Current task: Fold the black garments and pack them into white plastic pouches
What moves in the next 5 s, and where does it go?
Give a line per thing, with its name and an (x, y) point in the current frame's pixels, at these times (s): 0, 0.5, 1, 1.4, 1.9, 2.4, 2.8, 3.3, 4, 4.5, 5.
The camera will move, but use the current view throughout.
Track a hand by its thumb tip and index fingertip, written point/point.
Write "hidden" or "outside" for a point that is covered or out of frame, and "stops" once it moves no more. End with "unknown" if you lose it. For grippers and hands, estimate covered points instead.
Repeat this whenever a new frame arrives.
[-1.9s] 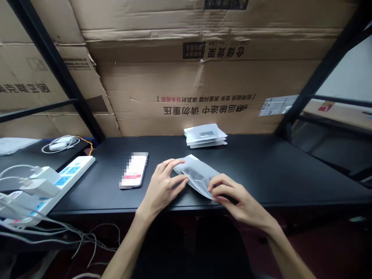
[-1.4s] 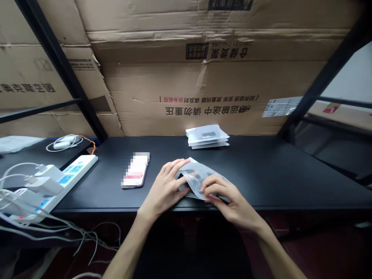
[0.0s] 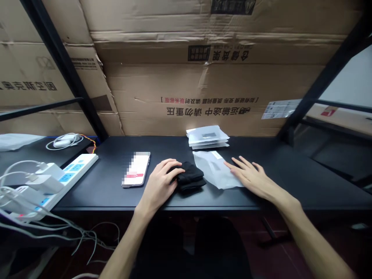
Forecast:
translucent white plastic pouch: (217, 170) (249, 168) (253, 167) stops
black garment: (188, 177) (189, 177) (187, 176) (192, 172) (206, 174) (192, 172) (196, 173) (197, 172) (198, 181) (199, 186) (202, 185)
left hand: (173, 176)/(185, 172) (186, 185)/(190, 171) (188, 183)/(193, 168) (177, 174)/(176, 156) (192, 178)/(197, 166) (163, 168)/(158, 153) (166, 168)/(167, 156) (173, 168)/(179, 158) (161, 188)/(174, 186) (174, 202)/(182, 185) (180, 171)/(185, 170)
right hand: (232, 172)/(226, 164) (259, 171)/(255, 158) (197, 185)/(195, 172) (218, 179)/(213, 176) (225, 184)/(220, 178) (226, 183)/(224, 182) (227, 173)/(226, 174) (218, 171)/(216, 167) (237, 198)/(236, 197) (239, 212)/(232, 194) (225, 171)/(222, 171)

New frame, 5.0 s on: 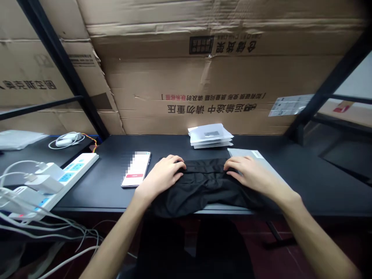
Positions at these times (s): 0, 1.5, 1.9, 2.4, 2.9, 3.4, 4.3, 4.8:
black garment: (203, 186) (196, 176) (193, 174) (193, 172) (199, 180) stops
left hand: (181, 172)/(186, 171) (183, 181)/(186, 169) (173, 200)/(183, 186) (176, 196)/(183, 174) (173, 223)/(188, 202) (172, 208)/(182, 187) (193, 202)/(199, 178) (196, 149)/(203, 146)
right hand: (228, 172)/(225, 172) (214, 190)/(211, 170) (214, 190)/(210, 170) (215, 190)/(210, 171) (215, 190)/(211, 172) (217, 193)/(211, 174) (217, 192)/(211, 174) (232, 147)/(225, 143)

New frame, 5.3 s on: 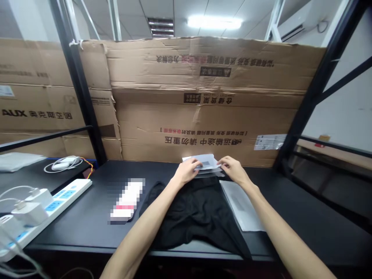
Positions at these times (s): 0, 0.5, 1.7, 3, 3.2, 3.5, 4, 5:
translucent white plastic pouch: (205, 163) (202, 153) (193, 162) (196, 170) (196, 169) (197, 167) (203, 167) (206, 160)
left hand: (197, 170)/(203, 166) (201, 148)/(202, 143) (200, 152)/(197, 153) (195, 161)/(192, 164) (192, 166)/(189, 170) (186, 174)/(185, 179) (193, 167)/(195, 167) (198, 168)/(194, 154)
right hand: (222, 165)/(217, 166) (208, 145)/(207, 146) (206, 150)/(210, 154) (202, 153)/(207, 157) (201, 153)/(206, 157) (209, 149)/(213, 153) (212, 147)/(215, 152) (207, 153)/(209, 155)

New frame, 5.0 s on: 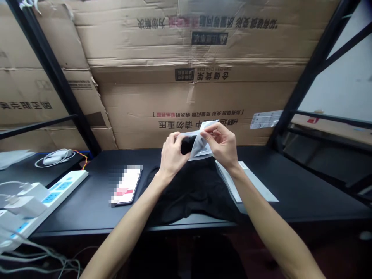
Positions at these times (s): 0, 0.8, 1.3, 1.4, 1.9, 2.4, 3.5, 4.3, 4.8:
translucent white plastic pouch: (201, 140) (210, 160) (261, 144) (250, 149) (238, 181) (239, 185) stops
black garment: (188, 145) (200, 144) (172, 141) (171, 147) (166, 162) (195, 179) (189, 182) (201, 183) (189, 183)
left hand: (193, 150)/(189, 137) (193, 147)/(194, 140) (166, 140)/(167, 138) (166, 146)/(167, 143) (162, 162)/(163, 159) (194, 190)/(191, 182) (168, 187)/(162, 173) (192, 189)/(193, 181) (150, 185)/(150, 173)
right hand: (201, 133)/(204, 135) (221, 149)/(221, 152) (272, 144)/(265, 136) (262, 163)/(249, 151) (239, 181)/(230, 173) (197, 170)/(196, 169) (211, 182)/(211, 174) (217, 179)/(218, 174) (222, 180)/(225, 173)

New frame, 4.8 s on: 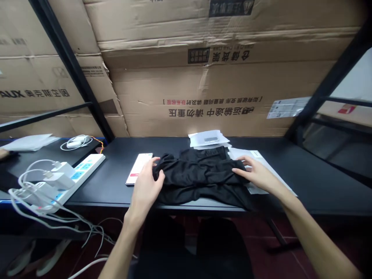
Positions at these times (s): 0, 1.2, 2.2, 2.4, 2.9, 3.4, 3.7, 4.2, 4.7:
black garment: (199, 170) (198, 180) (201, 173) (201, 170) (197, 175) (200, 175) (198, 172) (199, 172) (202, 185)
left hand: (161, 170)/(161, 159) (154, 196)/(163, 199) (184, 140)/(184, 142) (184, 141)/(184, 137) (186, 175)/(184, 162) (183, 175)/(184, 163) (217, 197)/(220, 186) (186, 191)/(197, 184) (189, 188)/(198, 178)
right hand: (232, 169)/(235, 163) (241, 207)/(238, 203) (222, 145)/(222, 144) (219, 143)/(221, 136) (209, 175)/(208, 160) (221, 177)/(216, 165) (241, 208)/(238, 197) (246, 202)/(235, 198) (231, 142)/(219, 136)

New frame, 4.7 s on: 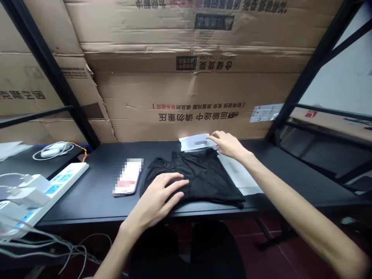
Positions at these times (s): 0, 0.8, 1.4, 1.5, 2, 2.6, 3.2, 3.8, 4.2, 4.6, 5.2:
translucent white plastic pouch: (198, 142) (203, 135) (194, 188) (194, 185) (203, 155) (199, 164) (205, 167) (211, 160) (241, 148) (239, 170) (245, 172)
black garment: hidden hidden hidden hidden (204, 158) (200, 159) (201, 164) (184, 131) (167, 158) (166, 164) (183, 160)
left hand: (181, 194)/(190, 182) (183, 162)/(191, 158) (208, 166)/(209, 167) (203, 161)/(203, 163) (170, 155)/(170, 158) (192, 156)/(196, 164) (198, 168)/(197, 169) (175, 129)/(179, 130) (161, 155)/(163, 152) (162, 163)/(160, 156) (186, 168)/(178, 164)
right hand: (220, 145)/(209, 139) (217, 127)/(214, 127) (212, 167)/(204, 170) (208, 161)/(203, 166) (229, 134)/(225, 141) (221, 151)/(218, 155) (216, 161)/(213, 156) (227, 157)/(225, 155) (261, 161)/(252, 156) (248, 186)/(239, 175) (184, 152)/(182, 153)

